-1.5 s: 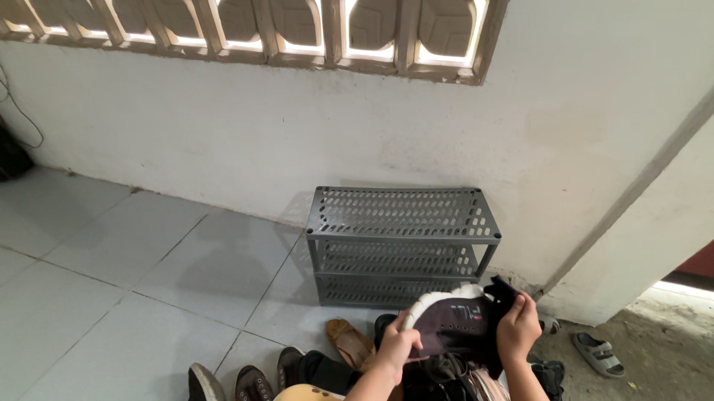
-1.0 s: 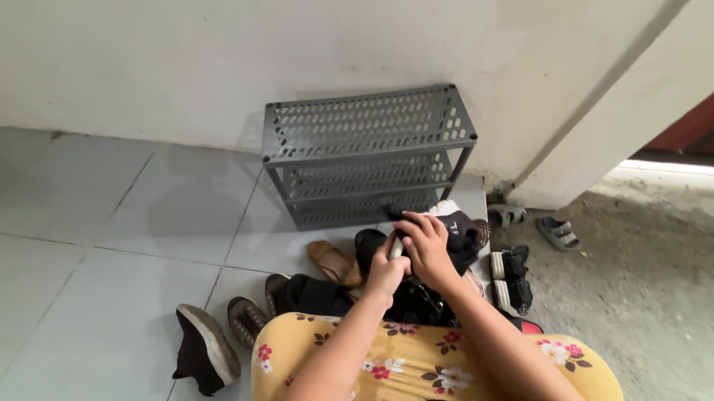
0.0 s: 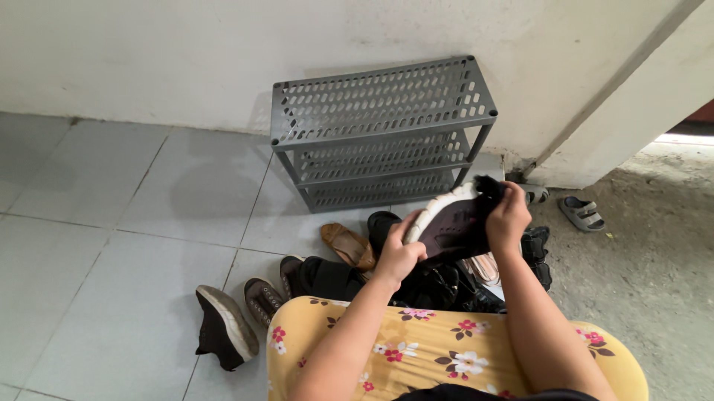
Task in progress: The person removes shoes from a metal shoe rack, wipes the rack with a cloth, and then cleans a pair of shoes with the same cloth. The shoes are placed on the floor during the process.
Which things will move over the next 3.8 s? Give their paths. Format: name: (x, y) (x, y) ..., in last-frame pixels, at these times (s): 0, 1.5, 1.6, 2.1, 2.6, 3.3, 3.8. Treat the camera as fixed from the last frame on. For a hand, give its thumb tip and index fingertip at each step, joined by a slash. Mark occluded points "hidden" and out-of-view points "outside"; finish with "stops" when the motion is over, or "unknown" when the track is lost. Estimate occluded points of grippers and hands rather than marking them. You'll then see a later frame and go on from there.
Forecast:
dark purple sneaker with white sole: (452, 224) (445, 228) (439, 219) (420, 211) (439, 226) (453, 215) (441, 213)
black cloth: (488, 200) (480, 211) (491, 217) (479, 195) (492, 196) (509, 187) (485, 203)
left hand: (422, 250)/(422, 212) (413, 256)/(415, 221) (409, 248)/(405, 209) (396, 238)/(386, 204) (408, 255)/(413, 217) (427, 250)/(419, 215) (417, 244)/(409, 216)
right hand: (509, 189)/(506, 183) (497, 188)/(501, 191) (512, 188)/(516, 192) (508, 181)/(507, 183) (470, 197)/(472, 179) (499, 190)/(510, 184) (473, 198)/(490, 190)

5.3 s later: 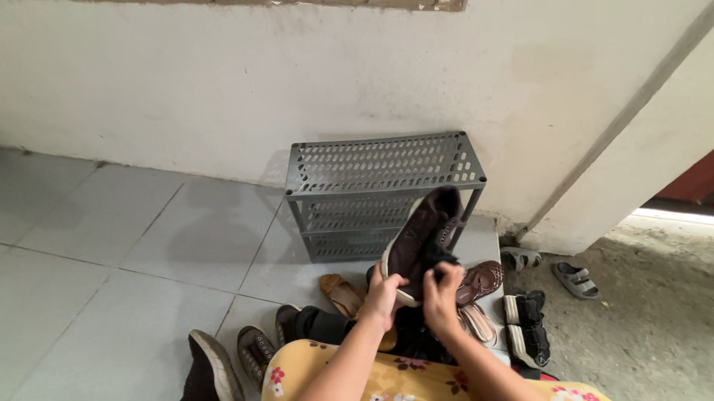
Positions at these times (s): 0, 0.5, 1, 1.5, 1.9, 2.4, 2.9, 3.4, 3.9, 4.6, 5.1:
dark purple sneaker with white sole: (422, 243) (441, 258) (450, 266) (433, 249) (458, 276) (440, 254) (447, 262) (455, 269) (482, 277) (435, 280) (415, 278)
black cloth: (440, 261) (482, 258) (504, 245) (439, 277) (524, 246) (456, 254) (477, 277) (481, 275) (539, 241) (465, 256) (471, 238)
left hand: (403, 279)/(398, 257) (417, 291)/(415, 268) (420, 298)/(421, 271) (408, 277)/(408, 258) (427, 302)/(428, 276) (421, 286)/(415, 262) (430, 292)/(425, 262) (423, 300)/(426, 272) (432, 314)/(430, 271) (437, 297)/(409, 259) (430, 291)/(396, 253)
right hand: (431, 274)/(441, 268) (466, 255)/(471, 254) (488, 246)/(499, 247) (423, 291)/(428, 281) (505, 241)/(522, 239) (433, 278)/(434, 256) (458, 264)/(455, 245) (485, 250)/(502, 225) (567, 232)/(539, 218) (467, 255)/(459, 243) (461, 255)/(461, 240)

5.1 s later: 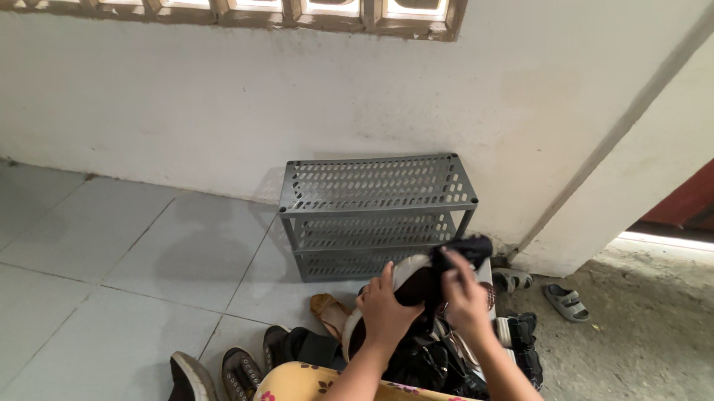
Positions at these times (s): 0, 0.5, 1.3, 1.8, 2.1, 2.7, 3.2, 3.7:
dark purple sneaker with white sole: (407, 292) (408, 299) (368, 283) (403, 270) (422, 275) (402, 268) (428, 285) (415, 305)
black cloth: (463, 252) (430, 259) (404, 285) (425, 316) (448, 317) (481, 298) (405, 284) (443, 276)
left hand: (422, 305)/(389, 267) (409, 299)/(384, 271) (355, 268)/(339, 255) (369, 269)/(345, 266) (376, 270)/(349, 256) (380, 288)/(354, 249) (413, 309)/(389, 270) (417, 319)/(394, 276)
right hand: (453, 269)/(453, 254) (440, 271)/(422, 267) (410, 299)/(410, 286) (473, 274)/(448, 264) (494, 267)/(473, 260) (514, 267)/(512, 269) (395, 300)/(394, 277) (456, 264)/(458, 261)

